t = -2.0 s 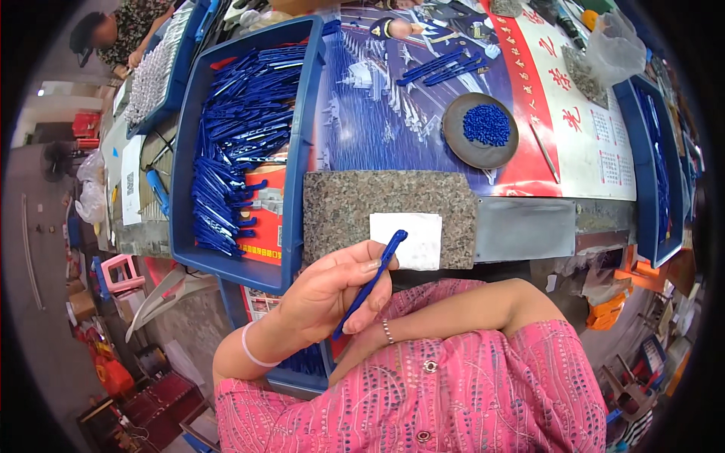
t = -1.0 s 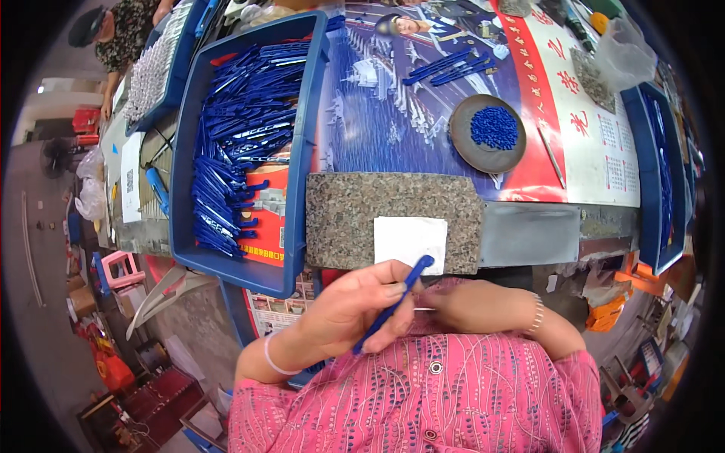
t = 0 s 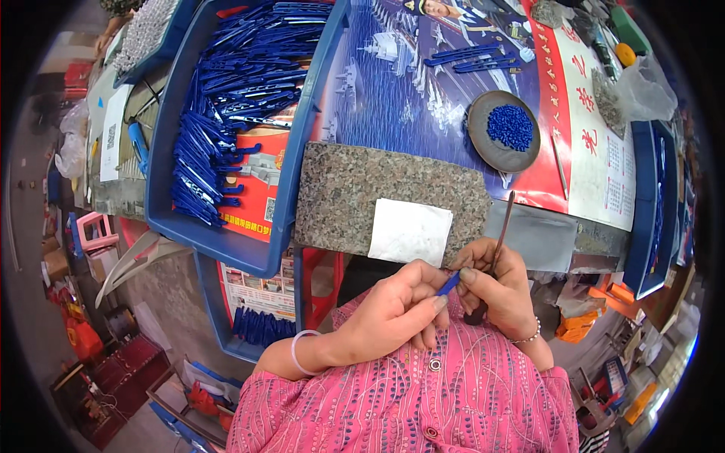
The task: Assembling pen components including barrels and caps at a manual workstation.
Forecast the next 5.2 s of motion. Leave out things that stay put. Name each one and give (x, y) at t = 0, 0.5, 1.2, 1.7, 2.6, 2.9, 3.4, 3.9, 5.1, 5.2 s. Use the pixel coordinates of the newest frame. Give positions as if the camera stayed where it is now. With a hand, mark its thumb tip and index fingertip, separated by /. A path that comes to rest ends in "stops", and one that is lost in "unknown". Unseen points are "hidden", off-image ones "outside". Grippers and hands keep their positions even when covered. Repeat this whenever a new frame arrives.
blue plastic pen part: (434, 299) (432, 293) (428, 281) (421, 301) (431, 302) (427, 298) (428, 296) (431, 296) (427, 281) (426, 280)
dark-handled screwdriver: (495, 260) (499, 271) (482, 259) (490, 268) (490, 272) (490, 269) (497, 267) (494, 265) (541, 228) (548, 220)
left hand: (438, 302)/(445, 287) (441, 298)/(438, 277) (430, 285)/(434, 273) (428, 280)/(442, 283) (436, 287)/(444, 292) (432, 275)/(445, 283) (431, 272)/(453, 277) (439, 285)/(451, 278) (432, 279)/(440, 271) (431, 277)/(440, 270)
right hand: (464, 271)/(459, 263) (459, 282)/(462, 251) (449, 273)/(453, 234) (450, 285)/(445, 264) (447, 288)/(445, 273) (453, 275)/(445, 262) (464, 266)/(447, 256) (458, 270)/(448, 259) (524, 241)/(537, 200) (535, 234)/(548, 195)

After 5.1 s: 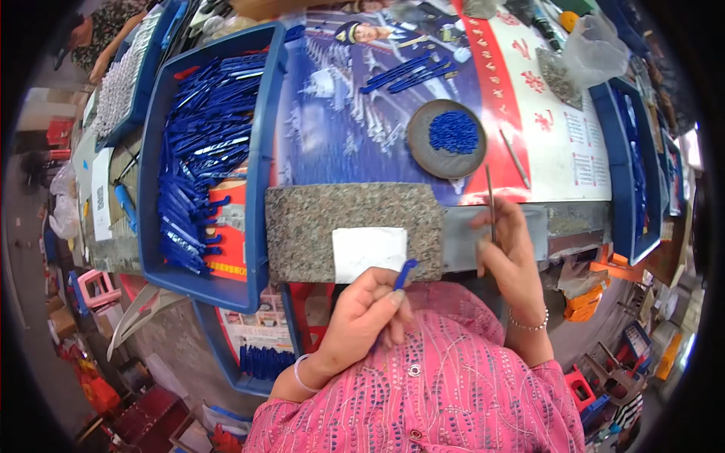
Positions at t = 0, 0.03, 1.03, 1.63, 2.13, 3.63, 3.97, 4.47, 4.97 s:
dark-handled screwdriver: (493, 226) (501, 216) (513, 155) stops
metal tweezers: (515, 157) (515, 157) (519, 152) (500, 210) (495, 210) (490, 204) (488, 200) (486, 195) (524, 224)
left hand: (395, 294)/(403, 286) (394, 293)/(403, 284) (385, 277)/(406, 275) (389, 270)/(408, 267) (392, 273)/(410, 270) (392, 268)/(412, 264) (389, 273)/(408, 271) stops
right hand: (485, 242)/(491, 198) (496, 232)/(503, 190) (529, 161)/(525, 143) (528, 198)/(522, 191) (511, 207)/(506, 195) (509, 213)/(506, 201) (510, 194)/(507, 181) (495, 199)/(500, 189) (518, 223)/(515, 204)

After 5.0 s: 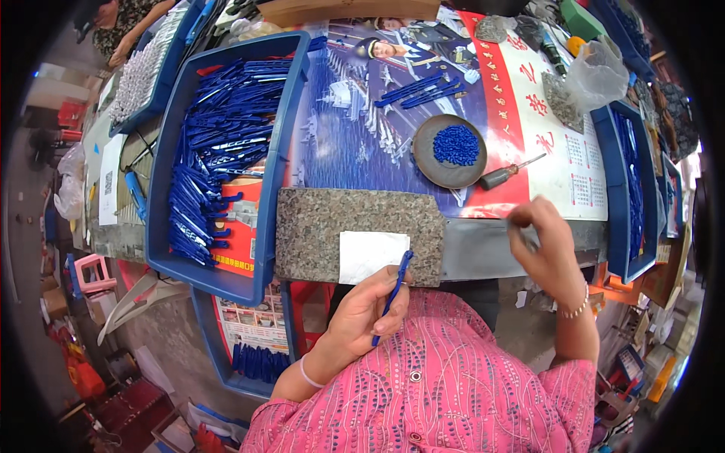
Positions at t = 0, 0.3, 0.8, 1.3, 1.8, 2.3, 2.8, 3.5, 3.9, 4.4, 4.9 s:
metal tweezers: (523, 236) (451, 292) (429, 290) (426, 286) (425, 287) (426, 289) (425, 299) (541, 205) (543, 211) stops
left hand: (392, 277)/(409, 277) (398, 276)/(414, 276) (392, 277)/(409, 278) (392, 276)/(405, 273) (398, 281)/(406, 274) (402, 287)/(408, 278) (396, 295)/(411, 287) (389, 277)/(414, 274) (393, 282)/(418, 277) (395, 281)/(416, 281) (401, 281)/(423, 278)
right hand: (518, 236)/(515, 217) (452, 298)/(446, 280) (443, 302)/(434, 285) (441, 301)/(432, 284) (445, 306)/(434, 286) (440, 304)/(431, 286) (430, 311)/(426, 297) (548, 211)/(546, 203) (545, 173)/(533, 149) (550, 177)/(544, 167) (534, 186)/(530, 172)

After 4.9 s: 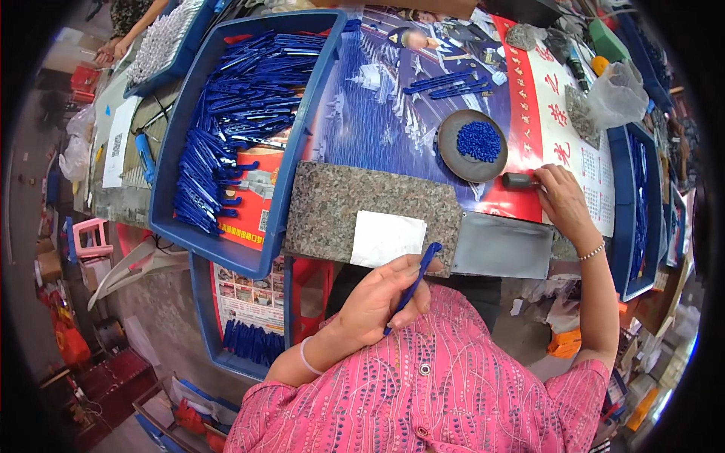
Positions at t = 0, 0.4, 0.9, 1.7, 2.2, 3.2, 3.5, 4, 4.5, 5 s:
blue plastic pen part: (412, 289) (405, 289) (406, 287) (389, 277) (389, 282) (397, 279) (390, 277) (391, 280) (398, 290) (427, 283)
dark-handled screwdriver: (535, 182) (555, 201) (510, 249) (489, 242) (409, 268) (394, 334) (352, 259) (373, 263) (443, 252) (488, 248)
left hand: (413, 267)/(435, 266) (406, 266)/(431, 269) (406, 266)/(430, 267) (388, 272)/(407, 273) (394, 277)/(403, 281) (400, 277)/(402, 294) (398, 274)/(404, 290) (400, 276)/(406, 290) (399, 289)/(411, 275) (427, 288)/(433, 277)
right hand: (546, 191)/(544, 177) (570, 214)/(568, 199) (531, 260)/(516, 243) (495, 229)/(480, 227) (410, 262)/(415, 248) (408, 279)/(405, 272) (400, 264)/(392, 256) (403, 261)/(404, 255) (427, 265)/(418, 254) (452, 256)/(443, 253)

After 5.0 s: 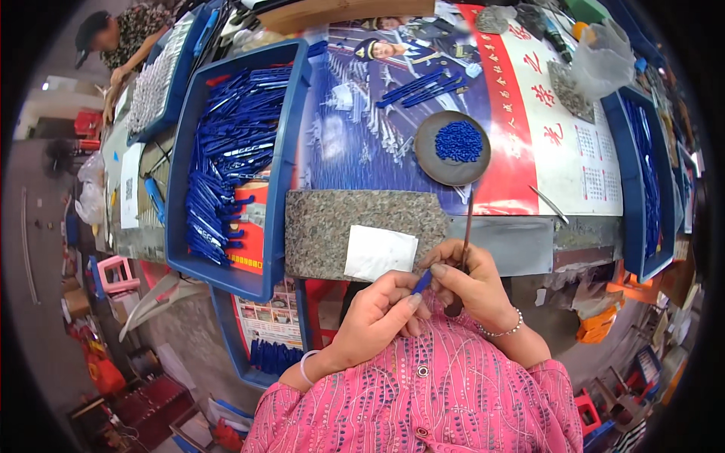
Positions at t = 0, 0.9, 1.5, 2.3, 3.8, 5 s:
left hand: (414, 299)/(422, 287) (408, 289)/(421, 286) (405, 282)/(419, 286) (408, 281)/(424, 285) (419, 305)/(422, 303) (412, 299)/(408, 285)
right hand: (435, 266)/(427, 263) (431, 262)/(428, 262) (430, 259)/(430, 263) (431, 254)/(436, 264) (430, 267)/(432, 274) (424, 289)/(419, 260)

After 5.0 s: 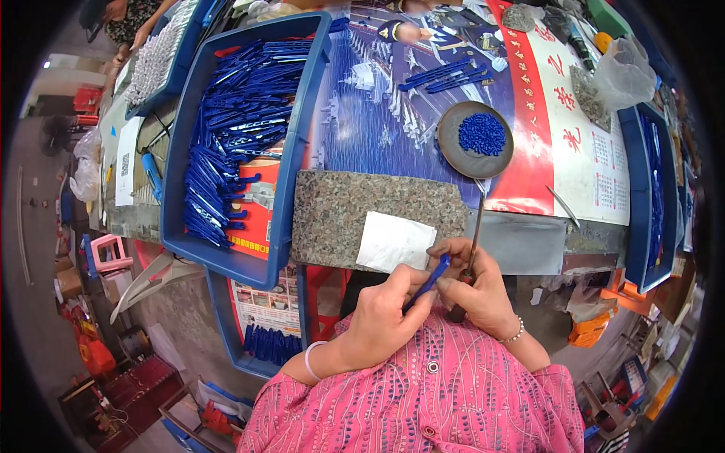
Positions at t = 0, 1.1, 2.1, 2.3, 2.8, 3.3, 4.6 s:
blue plastic pen part: (425, 288) (425, 295) (391, 298) (395, 297) (403, 296) (404, 297) (409, 290)
dark-handled screwdriver: (471, 258) (473, 257) (445, 237) (447, 234) (452, 232) (451, 236) (461, 241)
left hand: (428, 293)/(424, 278) (424, 297)/(432, 289) (392, 277)/(410, 277) (396, 274)/(414, 275) (405, 273)/(423, 274) (411, 286)/(417, 275) (416, 279)/(422, 272)
right hand: (441, 283)/(437, 253) (447, 264)/(443, 258) (418, 252)/(407, 250) (419, 249)/(409, 247) (424, 246)/(415, 246) (424, 251)/(415, 251) (436, 248)/(427, 243)

